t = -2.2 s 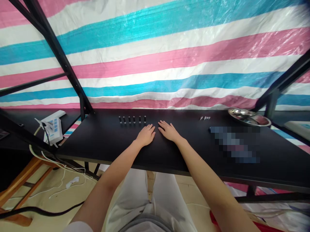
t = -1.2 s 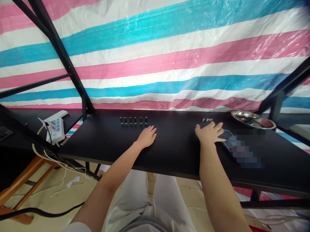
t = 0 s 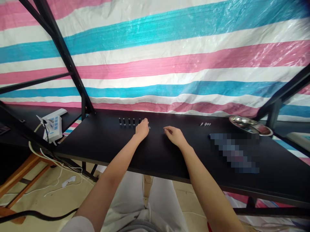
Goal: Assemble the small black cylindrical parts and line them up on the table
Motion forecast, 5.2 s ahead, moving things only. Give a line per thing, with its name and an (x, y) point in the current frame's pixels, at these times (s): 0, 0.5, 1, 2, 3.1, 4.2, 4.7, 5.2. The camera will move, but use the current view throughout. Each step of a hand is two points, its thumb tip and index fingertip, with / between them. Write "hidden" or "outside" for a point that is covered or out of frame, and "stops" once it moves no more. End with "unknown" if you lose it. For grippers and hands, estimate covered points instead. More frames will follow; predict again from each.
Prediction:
small vial with black cap: (148, 126) (154, 129) (157, 128) (158, 130) (162, 126) (174, 118) stops
left hand: (148, 124)/(148, 123) (154, 125)/(154, 127) (155, 125)/(154, 127) (158, 130)/(158, 129) (154, 130)/(158, 127) (156, 132)/(160, 130) (153, 130)/(157, 127) (146, 126)/(136, 116)
right hand: (165, 130)/(163, 129) (159, 131)/(157, 130) (161, 131)/(160, 129) (159, 132)/(158, 131) (163, 128)/(166, 131) (174, 121)/(174, 121) (173, 121)/(175, 121) (176, 124)/(179, 121)

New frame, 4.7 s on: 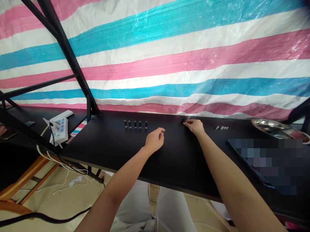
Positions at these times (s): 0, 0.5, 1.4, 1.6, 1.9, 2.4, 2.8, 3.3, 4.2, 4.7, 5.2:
small vial with black cap: (146, 125) (146, 125) (164, 130) (168, 132) (169, 132) (166, 133) (166, 130) (168, 130) (185, 126) (187, 123) (187, 124)
left hand: (162, 134)/(165, 131) (153, 129)/(143, 119) (163, 129)/(162, 129) (167, 134)/(167, 131) (167, 131)/(167, 133) (162, 127)/(160, 136) (157, 125)/(158, 132) (158, 128)/(156, 128) (161, 135)/(165, 133) stops
right hand: (183, 124)/(185, 124) (187, 127)/(190, 124) (172, 130)/(171, 130) (172, 131)/(171, 135) (173, 130)/(173, 136) (170, 131)/(170, 136) (171, 130)/(170, 129) (170, 132)/(168, 131) (181, 126)/(181, 128) (182, 124)/(183, 125) (184, 126)/(184, 125)

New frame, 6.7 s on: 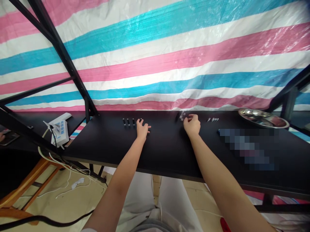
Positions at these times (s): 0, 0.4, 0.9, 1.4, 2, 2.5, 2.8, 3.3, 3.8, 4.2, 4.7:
small vial with black cap: (139, 121) (148, 123) (160, 125) (159, 125) (159, 126) (160, 127) (161, 127) (162, 128) (184, 122) (184, 121) (184, 119)
left hand: (147, 123)/(139, 117) (151, 122)/(150, 123) (159, 124)/(160, 124) (156, 122)/(156, 128) (153, 122)/(154, 126) (159, 125)/(158, 126) (160, 126)/(159, 127) (160, 130)/(159, 128) (161, 130)/(160, 129) (164, 127)/(163, 126) (179, 120)/(177, 120)
right hand: (186, 119)/(188, 116) (172, 121)/(171, 119) (165, 124)/(166, 131) (163, 124)/(163, 128) (162, 129)/(161, 128) (161, 130)/(160, 128) (161, 131)/(162, 131) (164, 129)/(164, 129) (183, 123)/(183, 124) stops

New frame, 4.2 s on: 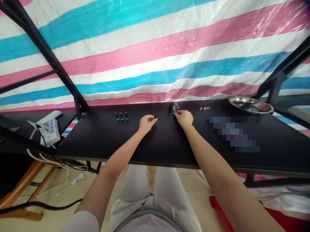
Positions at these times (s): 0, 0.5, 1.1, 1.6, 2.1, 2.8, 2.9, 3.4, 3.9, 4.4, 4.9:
small vial with black cap: (126, 116) (126, 116) (126, 116) (126, 116) (126, 116) (145, 114) (151, 116) (151, 117) (152, 119) (153, 120) (177, 116)
left hand: (157, 119)/(155, 118) (171, 112)/(170, 112) (173, 113)/(169, 113) (159, 124)/(156, 116) (139, 119)/(131, 111) (148, 120)/(148, 112) (152, 121)/(154, 114) (152, 119)/(152, 118) (150, 117)/(150, 120) (148, 116)/(147, 117) (151, 118)/(149, 119)
right hand: (175, 113)/(176, 114) (175, 113)/(175, 113) (175, 114)/(176, 114) (171, 117)/(173, 120) (166, 116)/(170, 121) (161, 118)/(164, 121) (159, 118)/(159, 121) (155, 120)/(158, 123) (155, 121)/(154, 121) (155, 122)/(154, 121) (175, 119)/(174, 117)

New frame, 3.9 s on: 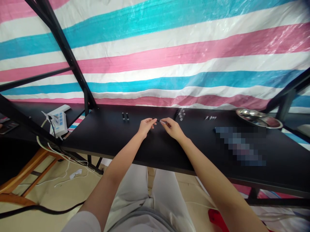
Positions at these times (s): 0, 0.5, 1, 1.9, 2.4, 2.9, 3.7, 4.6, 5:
small vial with black cap: (158, 121) (159, 122) (182, 121) stops
left hand: (157, 119)/(156, 122) (155, 118)/(154, 119) (157, 120)/(156, 121) (168, 126)/(167, 125) (178, 120)/(176, 119) (177, 120)/(176, 119) (168, 126)/(168, 124) (135, 117)/(132, 111) (135, 117)/(135, 115)
right hand: (162, 124)/(160, 123) (161, 125)/(159, 124) (180, 124)/(180, 122) (181, 121)/(182, 121) (181, 121)/(182, 120) (181, 121)/(182, 121) (181, 124)/(184, 124) (169, 123)/(174, 129) (168, 123)/(173, 129)

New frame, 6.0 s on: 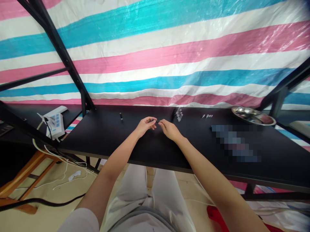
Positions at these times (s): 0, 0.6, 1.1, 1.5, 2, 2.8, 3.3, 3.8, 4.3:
small vial with black cap: (157, 122) (156, 120) (156, 120) (157, 121) (158, 123) (180, 121) stops
left hand: (156, 122)/(157, 120) (155, 116)/(153, 121) (154, 116)/(154, 118) (156, 118)/(155, 120) (150, 115)/(148, 118) (151, 117)/(149, 118) (170, 123)/(169, 122) (175, 122)/(174, 123) (161, 120)/(161, 117)
right hand: (159, 123)/(158, 125) (158, 121)/(158, 123) (159, 123)/(159, 121) (158, 124)/(158, 123) (161, 126)/(161, 128) (179, 122)/(180, 123) (178, 125)/(182, 125) (177, 127)/(181, 130) (175, 126)/(178, 130)

